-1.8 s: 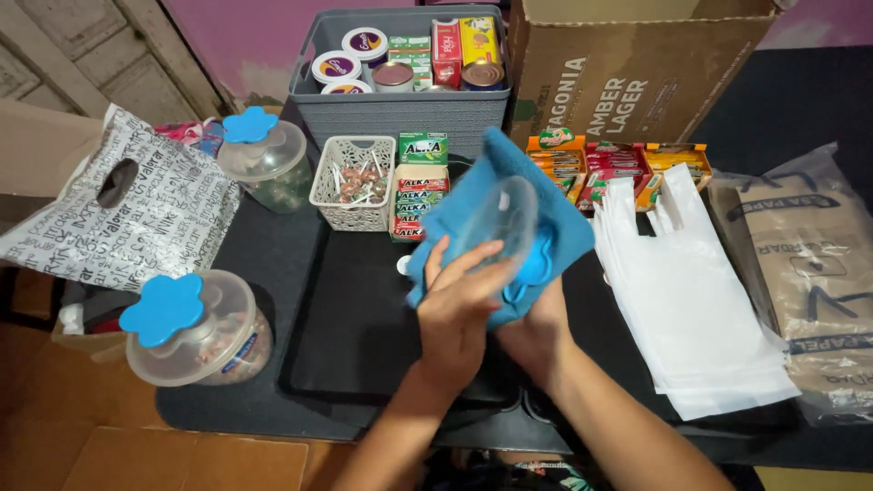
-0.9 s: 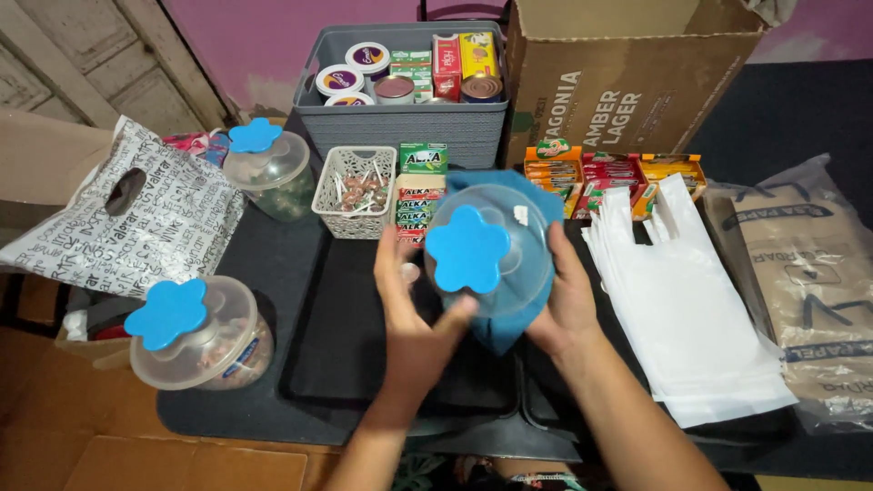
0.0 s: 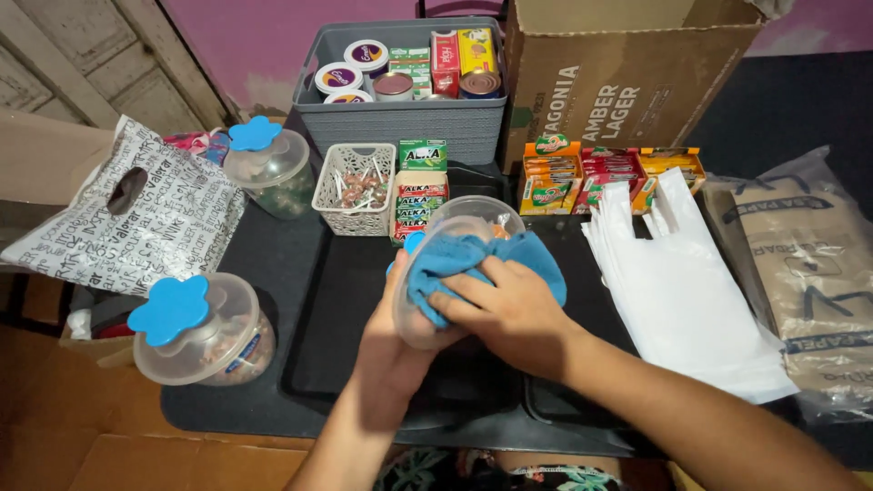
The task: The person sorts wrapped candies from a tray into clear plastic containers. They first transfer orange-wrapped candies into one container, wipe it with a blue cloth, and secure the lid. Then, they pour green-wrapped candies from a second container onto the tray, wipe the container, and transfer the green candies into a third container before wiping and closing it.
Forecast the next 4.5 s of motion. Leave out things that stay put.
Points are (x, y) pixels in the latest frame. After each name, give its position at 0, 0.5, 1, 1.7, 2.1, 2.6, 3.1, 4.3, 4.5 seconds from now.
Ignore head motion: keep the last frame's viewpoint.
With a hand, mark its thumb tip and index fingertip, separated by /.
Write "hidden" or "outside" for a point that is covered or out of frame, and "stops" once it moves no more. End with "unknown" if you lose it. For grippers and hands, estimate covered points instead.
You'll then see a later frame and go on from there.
blue cloth: (484, 269) (541, 336) (562, 271) (556, 268) stops
clear lid with blue flower knob: (439, 280) (493, 231) (476, 232) (474, 228) (389, 217) (240, 196) (231, 223) stops
clear container of orange candies: (486, 229) (486, 229) (486, 229) (469, 251) (387, 243) (245, 220) (247, 249) stops
left hand: (393, 239)/(444, 257) (513, 253)/(472, 177) (493, 240)/(473, 185) (495, 296)/(439, 207) (431, 272)/(348, 217) (293, 230)/(213, 216) (312, 264)/(240, 264) (246, 211)/(201, 174) (252, 168)/(193, 135)
right hand: (435, 315)/(424, 293) (552, 307)/(540, 253) (520, 307)/(521, 271) (524, 306)/(522, 269) (521, 310)/(519, 271) (519, 309)/(516, 266) stops

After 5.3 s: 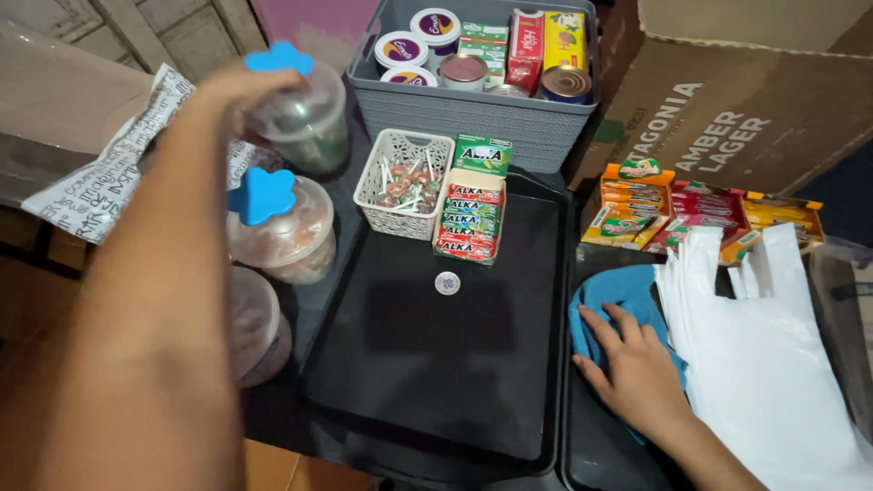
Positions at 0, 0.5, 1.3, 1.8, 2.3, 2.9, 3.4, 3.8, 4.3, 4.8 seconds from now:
blue cloth: (622, 314) (622, 314) (622, 314) (622, 314) (622, 314) (622, 314) (622, 314) (622, 314) (610, 311) (633, 342)
clear lid with blue flower knob: (292, 85) (519, 192) (581, 186) (591, 207) stops
clear container for green candies: (306, 125) (535, 242) (624, 288) (592, 307) (477, 314) (636, 258) (666, 253) (611, 277) (551, 269) (610, 386)
green-wrapped candies: (314, 146) (557, 279) (646, 318) (612, 327) (471, 341) (492, 344) (501, 326) (517, 380) stops
left hand: (300, 83)/(294, 83) (510, 214)/(515, 164) (571, 200)/(543, 164) (436, 356)/(436, 306) (409, 391)/(410, 348) (475, 379)/(456, 331) (529, 316)/(551, 291) (525, 272)/(548, 249) (531, 292)/(531, 244) (587, 377)/(618, 364)
right hand: (580, 359)/(585, 306) (580, 379)/(633, 282) (639, 323)/(648, 281) (588, 345)/(629, 287) (482, 347)/(518, 269) (674, 266)/(701, 210) (766, 284)/(723, 254) (645, 298)/(674, 251) (609, 344)/(623, 302) (652, 359)/(621, 286)

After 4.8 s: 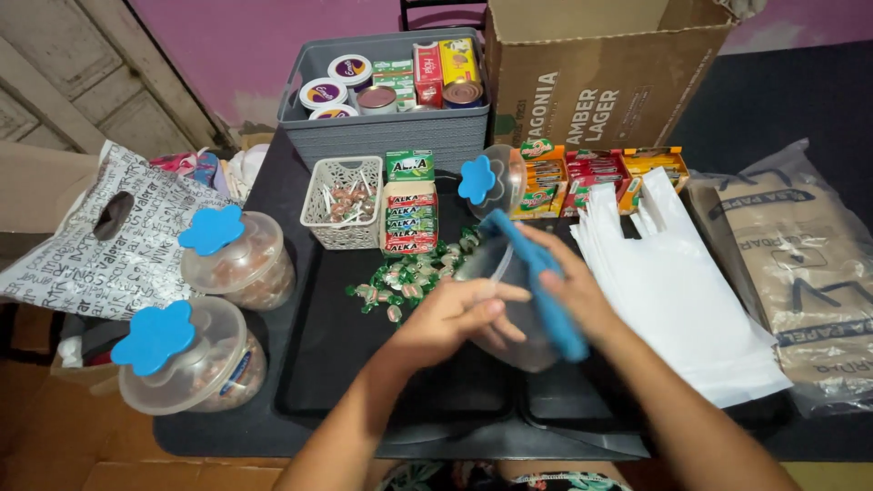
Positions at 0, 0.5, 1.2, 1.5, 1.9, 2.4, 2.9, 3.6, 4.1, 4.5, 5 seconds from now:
blue cloth: (540, 280) (571, 246) (557, 267) (575, 261) (593, 236) (555, 251) (567, 263) (545, 269) (541, 275) (533, 258) (540, 294)
clear container for green candies: (513, 307) (515, 227) (535, 311) (515, 254) (513, 256) (475, 208) (563, 252) (540, 263) (547, 265) (554, 264) (524, 231)
left hand: (495, 304)/(524, 294) (465, 260)/(468, 226) (517, 316)/(545, 290) (447, 270)/(470, 236) (499, 294)/(517, 298) (424, 260)/(435, 246) (515, 286)/(522, 288) (503, 272)/(458, 236) (514, 281)/(477, 242) (515, 298)/(482, 242) (480, 262)/(520, 206)
right hand: (543, 280)/(519, 234) (579, 248)/(618, 221) (506, 257)/(492, 222) (506, 267)/(494, 235) (568, 285)/(555, 259) (578, 253)/(555, 250) (568, 251)/(552, 249) (585, 311)/(580, 306) (593, 323)/(596, 319) (532, 292)/(546, 288) (508, 305)/(529, 304)

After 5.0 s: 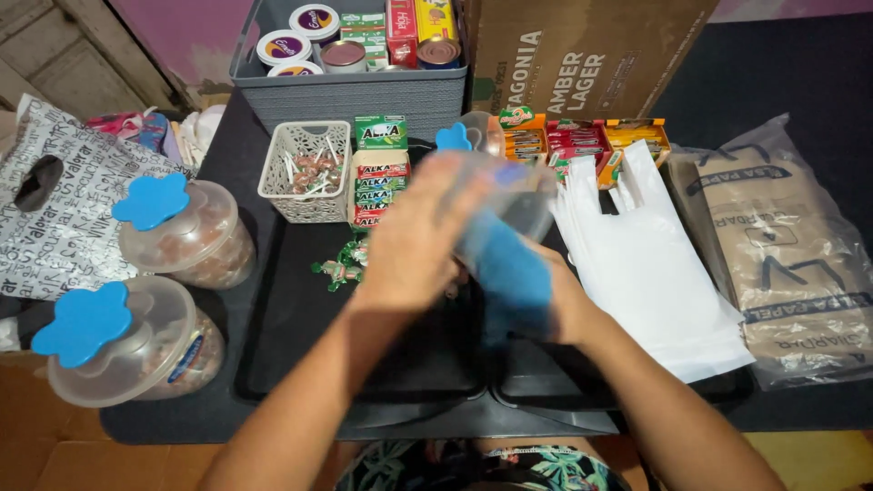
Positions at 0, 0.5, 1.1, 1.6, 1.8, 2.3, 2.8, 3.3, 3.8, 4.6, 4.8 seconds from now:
blue cloth: (507, 273) (569, 196) (563, 194) (520, 216) stops
clear container for green candies: (494, 202) (484, 223) (434, 186) (272, 180) (267, 188) (359, 281) (424, 265) (425, 260) (426, 258) stops
green-wrapped candies: (351, 265) (351, 265) (351, 265) (361, 263) (389, 260) (387, 227) (414, 241) stops
left hand: (449, 236)/(489, 174) (465, 235)/(461, 207) (457, 267)/(389, 171) (315, 242)/(216, 174) (316, 263)/(207, 185) (365, 349)/(321, 238) (402, 315)/(403, 213) (401, 316)/(407, 214) (403, 314)/(412, 225) stops
right hand: (477, 282)/(499, 281) (535, 243)/(545, 209) (580, 198)/(590, 185) (416, 290)/(407, 258) (328, 333)/(297, 316) (398, 274)/(399, 262) (461, 221)/(462, 205) (500, 208)/(462, 213) (467, 237)/(463, 218) (483, 199)/(490, 195) (466, 216)/(465, 198)

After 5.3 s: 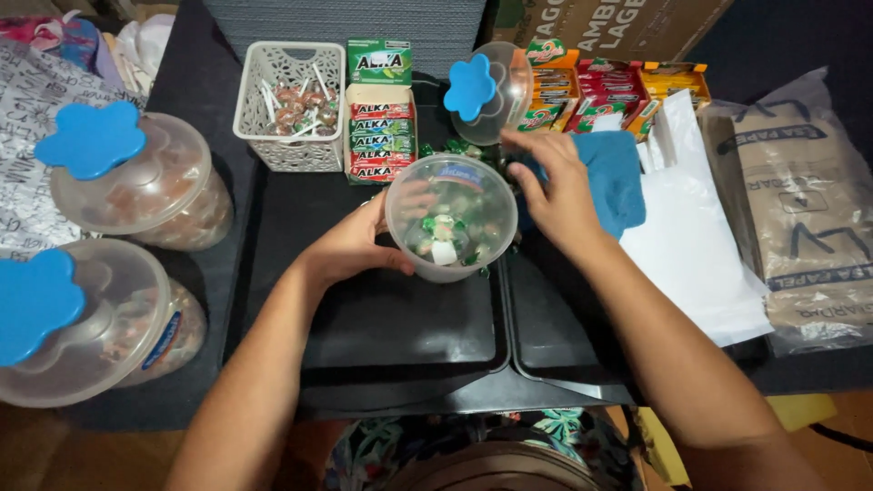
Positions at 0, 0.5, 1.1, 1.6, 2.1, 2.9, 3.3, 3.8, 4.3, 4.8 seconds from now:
right hand: (512, 164)/(504, 132) (509, 197)/(505, 177) (514, 159)/(510, 130) (514, 210)/(510, 192) (502, 228)/(500, 204) (530, 169)/(526, 150) (516, 187)/(527, 171) (531, 186)/(525, 178) (540, 173)/(545, 158) (487, 276)/(494, 213)

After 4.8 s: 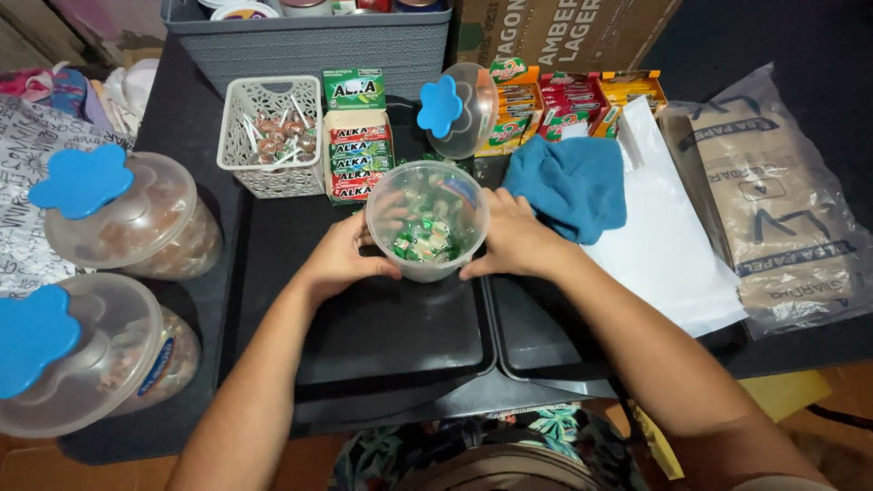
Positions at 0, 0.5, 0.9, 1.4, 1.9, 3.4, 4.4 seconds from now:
right hand: (466, 284)/(468, 223) (483, 209)/(482, 196) (478, 184)/(472, 158) (489, 170)/(478, 131) (474, 186)/(457, 170) (443, 210)/(458, 184) (458, 198)/(462, 191)

